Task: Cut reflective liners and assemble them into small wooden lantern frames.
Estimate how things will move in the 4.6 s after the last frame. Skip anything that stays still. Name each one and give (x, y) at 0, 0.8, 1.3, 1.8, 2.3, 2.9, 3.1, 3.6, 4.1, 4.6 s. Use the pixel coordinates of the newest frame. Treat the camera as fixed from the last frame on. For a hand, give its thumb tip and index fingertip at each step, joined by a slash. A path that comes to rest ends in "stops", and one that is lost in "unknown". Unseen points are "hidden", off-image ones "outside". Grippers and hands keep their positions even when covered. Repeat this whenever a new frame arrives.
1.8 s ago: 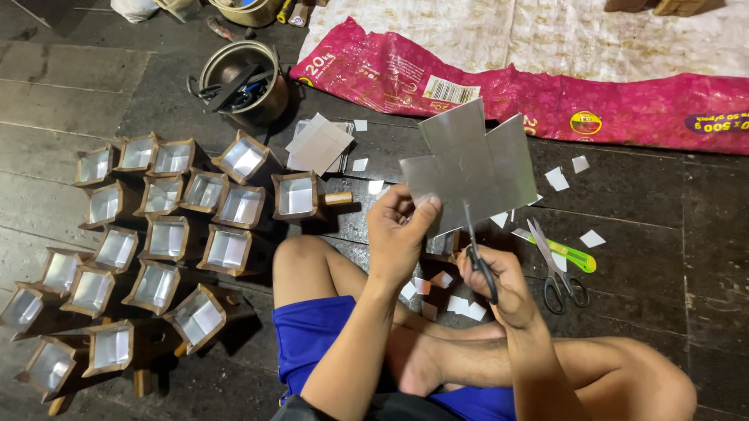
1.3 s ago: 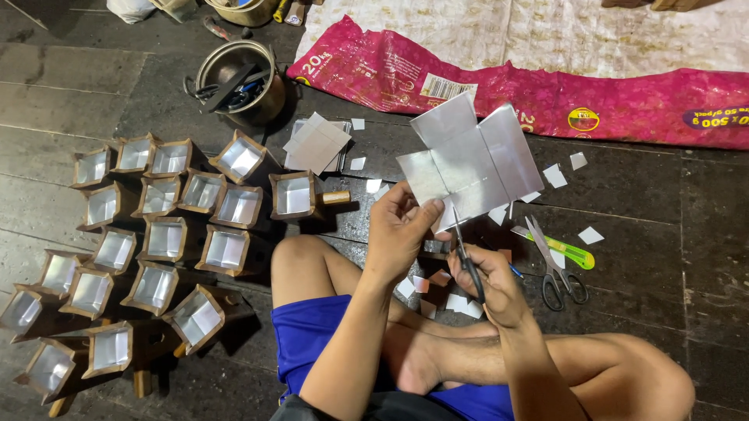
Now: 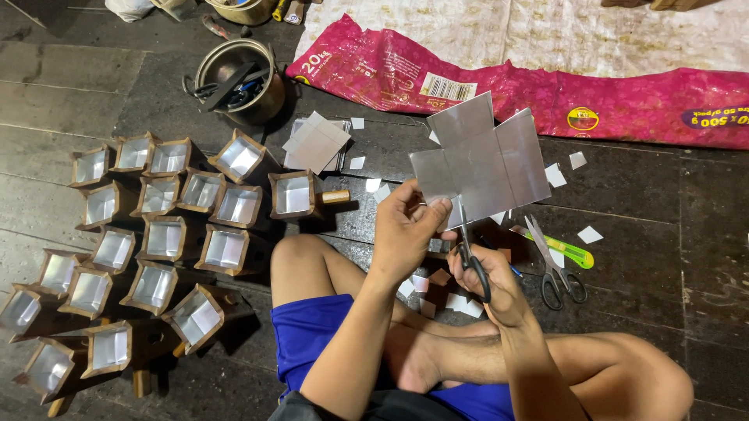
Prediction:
cross-shaped reflective liner sheet: (480, 161) (480, 159) (485, 164) (483, 161) (429, 157) (414, 154) (433, 160) (438, 162) stops
left hand: (447, 202)/(441, 188) (442, 206)/(438, 193) (450, 208)/(446, 196) (446, 208)/(444, 197) (408, 183)/(398, 173) (393, 176)/(380, 169) (409, 185)/(392, 173) (433, 199)/(381, 168) stops

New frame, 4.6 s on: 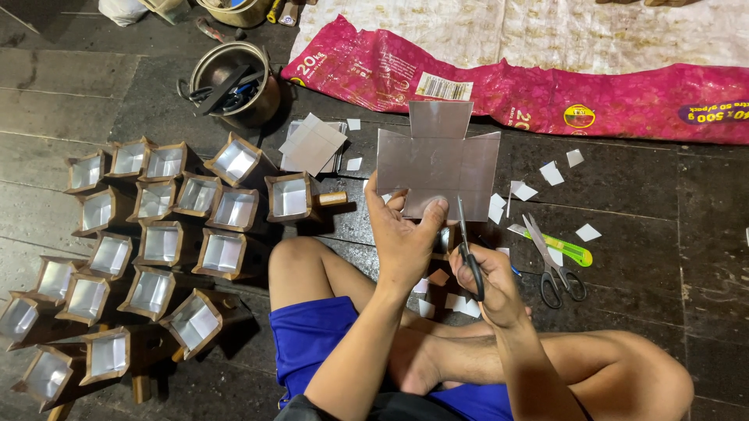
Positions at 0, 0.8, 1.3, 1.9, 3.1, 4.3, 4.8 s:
cross-shaped reflective liner sheet: (437, 164) (448, 168) (450, 165) (454, 159) (471, 155) (485, 156) (489, 156)
left hand: (434, 201)/(378, 167) (441, 207)/(389, 171) (443, 205)/(395, 171) (449, 213)/(408, 189) (434, 200)/(422, 184) (448, 205)/(433, 187) (454, 206)/(440, 187)
right hand: (459, 265)/(455, 279) (467, 265)/(467, 283) (464, 263)/(468, 282) (458, 261)/(463, 281) (458, 265)/(451, 279) (469, 267)/(468, 285) (477, 262)/(474, 282)

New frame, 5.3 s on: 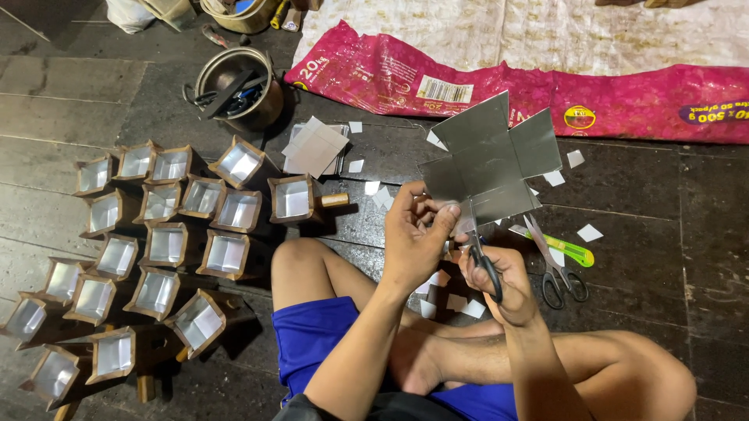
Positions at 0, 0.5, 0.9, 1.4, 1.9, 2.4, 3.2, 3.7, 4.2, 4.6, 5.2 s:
cross-shaped reflective liner sheet: (489, 161) (485, 157) (477, 160) (405, 146) (400, 154) (385, 139) (428, 228) (405, 193) (354, 191) (354, 198) (399, 196)
black-handled scissors: (481, 254) (479, 254) (475, 259) (538, 218) (538, 225) (511, 236) (499, 241) (486, 246) (486, 246) (486, 246) hidden
small dark metal folding plate: hidden hidden hidden hidden hidden hidden hidden hidden (434, 298) (435, 301) (449, 223)
left hand: (453, 208)/(441, 188) (452, 206)/(440, 188) (449, 208)/(441, 198) (399, 183)/(398, 193) (430, 187)/(405, 178) (400, 184)/(393, 169) (410, 249)/(415, 241) (392, 221)/(389, 219) (354, 210)/(335, 213) (355, 220)/(335, 219) (396, 222)/(400, 226)
right hand: (471, 264)/(470, 284) (464, 263)/(466, 279) (461, 266)/(463, 280) (532, 239)/(547, 241) (531, 234)/(542, 244) (512, 246)/(516, 247) (440, 280)/(442, 277) (462, 286)/(468, 296) (436, 304)/(442, 285) (432, 315)/(433, 293) (459, 224)/(470, 206)

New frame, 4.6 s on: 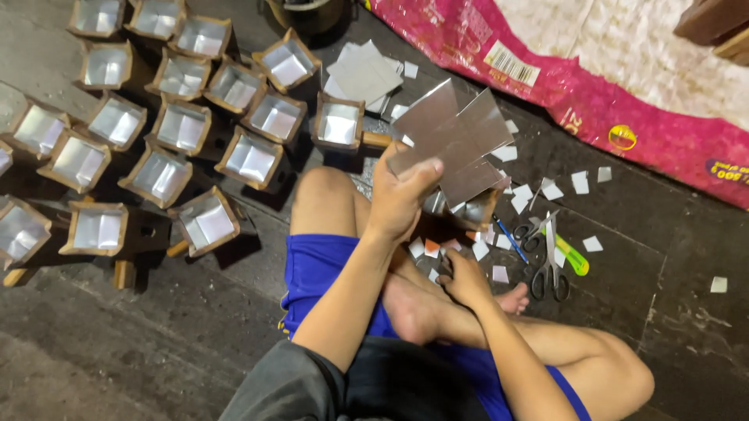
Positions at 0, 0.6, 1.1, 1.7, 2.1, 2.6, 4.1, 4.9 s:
cross-shaped reflective liner sheet: (452, 143) (486, 156) (535, 188) (541, 199) (548, 203) (534, 205) (556, 214) (535, 213)
small dark metal folding plate: (445, 267) (533, 198) (536, 199) (540, 209) (547, 211) (536, 218) (552, 209) (537, 211)
left hand: (444, 165)/(421, 158) (475, 181)/(474, 186) (513, 201)/(502, 197) (522, 211)/(510, 205) (534, 210)/(524, 206) (517, 222)/(511, 214) (538, 216)/(519, 190) (553, 219)/(529, 196)
right hand: (438, 278)/(444, 259) (544, 201)/(562, 187) (551, 206)/(609, 192) (551, 216)/(579, 202) (556, 219)/(583, 211) (560, 223)/(561, 234) (565, 216)/(589, 208) (548, 214)/(551, 222)

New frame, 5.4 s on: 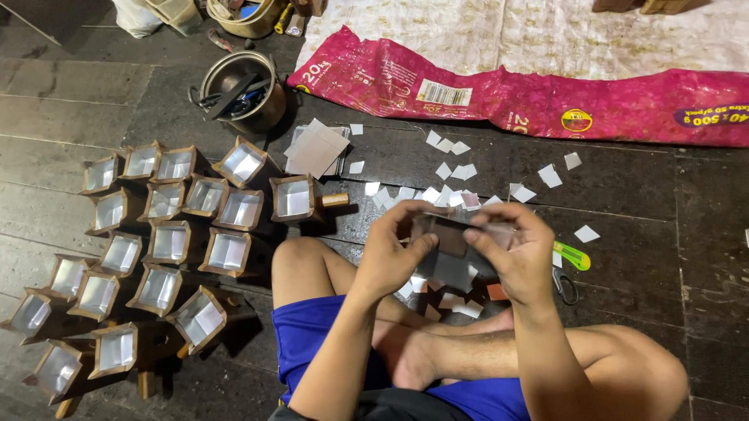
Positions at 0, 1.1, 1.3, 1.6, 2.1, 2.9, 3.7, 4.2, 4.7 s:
cross-shaped reflective liner sheet: (454, 243) (463, 226) (460, 229) (448, 232) (463, 249) (459, 230) (458, 228) (452, 227) (462, 231)
small dark metal folding plate: (451, 239) (456, 223) (453, 226) (448, 231) (458, 241) (454, 226) (453, 224) (454, 225) (461, 225)
left hand: (432, 234)/(433, 205) (453, 232)/(445, 204) (453, 233)/(444, 206) (454, 240)/(444, 215) (455, 239)/(459, 209) (451, 230)/(440, 208) (451, 228)/(442, 206) (456, 230)/(449, 207) (456, 234)/(456, 211)
right hand: (466, 233)/(484, 207) (465, 233)/(484, 226) (469, 235)/(484, 236) (466, 233)/(471, 245) (469, 240)/(472, 229) (463, 236)/(478, 224) (462, 237)/(479, 228) (466, 230)/(467, 235) (470, 227)/(482, 219)

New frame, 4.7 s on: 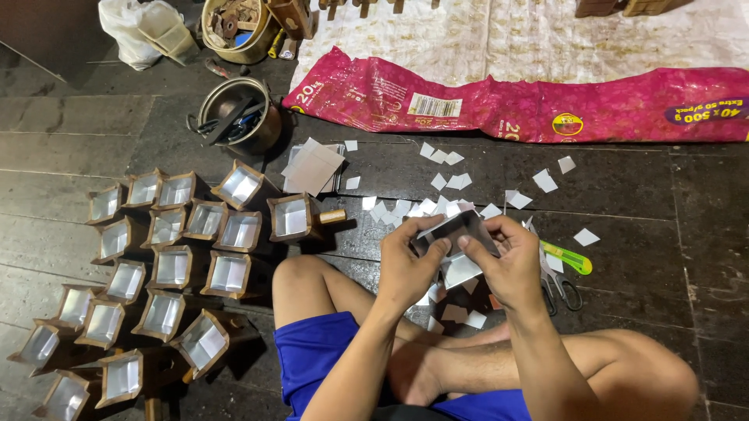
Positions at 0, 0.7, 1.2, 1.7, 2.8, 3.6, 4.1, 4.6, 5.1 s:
cross-shaped reflective liner sheet: (453, 241) (452, 235) (436, 232) (427, 247) (399, 286) (362, 290) (355, 288) (345, 285) (339, 286)
small dark metal folding plate: (452, 235) (442, 231) (437, 229) hidden hidden hidden hidden hidden hidden
left hand: (447, 244)/(445, 221) (438, 246)/(446, 221) (429, 238)/(407, 222) (418, 251)/(416, 236) (378, 277)/(392, 276) (341, 279)/(359, 270) (327, 275)/(345, 269) (308, 281)/(332, 269) (297, 297)/(336, 268)
right hand: (460, 236)/(472, 228) (468, 244)/(463, 242) (449, 238)/(462, 206) (436, 251)/(443, 239) (418, 274)/(419, 279) (379, 301)/(391, 288) (383, 295)/(386, 274) (380, 287)/(376, 283) (366, 304)/(367, 289)

